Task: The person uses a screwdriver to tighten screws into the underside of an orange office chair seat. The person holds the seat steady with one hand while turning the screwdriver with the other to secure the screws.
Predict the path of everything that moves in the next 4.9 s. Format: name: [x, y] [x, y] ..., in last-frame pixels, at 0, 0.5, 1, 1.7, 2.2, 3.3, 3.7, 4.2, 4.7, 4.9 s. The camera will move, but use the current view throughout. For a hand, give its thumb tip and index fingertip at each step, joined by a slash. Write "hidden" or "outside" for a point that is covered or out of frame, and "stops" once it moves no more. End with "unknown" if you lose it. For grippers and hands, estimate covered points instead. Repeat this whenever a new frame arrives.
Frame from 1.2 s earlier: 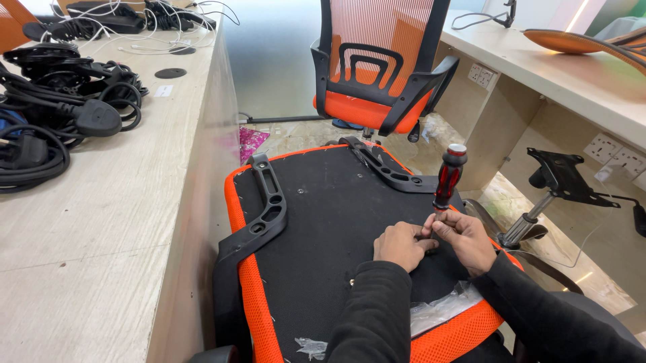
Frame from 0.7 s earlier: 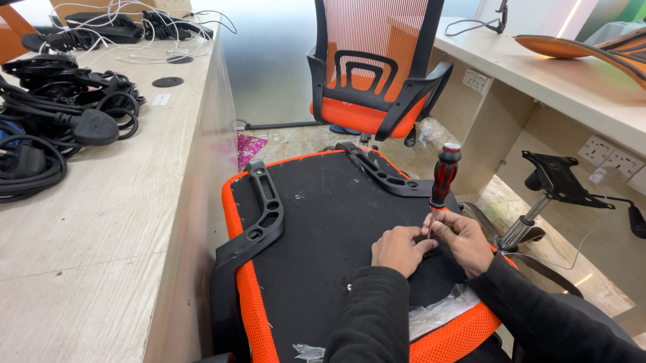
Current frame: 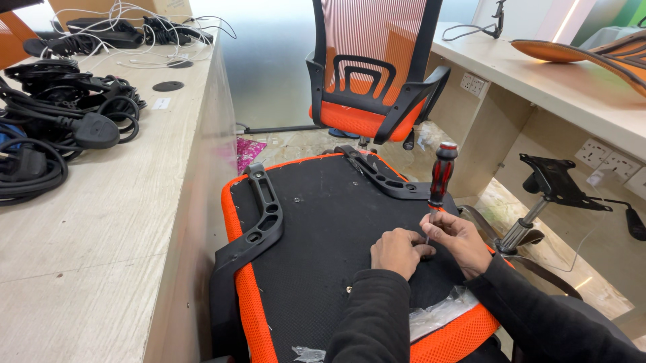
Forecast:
red and black screwdriver: [438, 189] [435, 192] [435, 189] [442, 191] [442, 189] [383, 230] [398, 239] stops
left hand: [434, 250]/[425, 245] [436, 248]/[425, 243] [437, 253]/[425, 245] [438, 257]/[422, 249] [434, 258]/[425, 246] [429, 236]/[416, 234] [418, 246]/[401, 238] [412, 233]/[398, 236] stops
right hand: [430, 228]/[425, 226] [430, 231]/[423, 229] [430, 228]/[423, 227] [429, 229]/[426, 228] [431, 226]/[426, 227] [431, 239]/[423, 235] [427, 242]/[424, 239] [431, 254]/[421, 254] [425, 254]/[422, 244] [422, 255]/[419, 253]

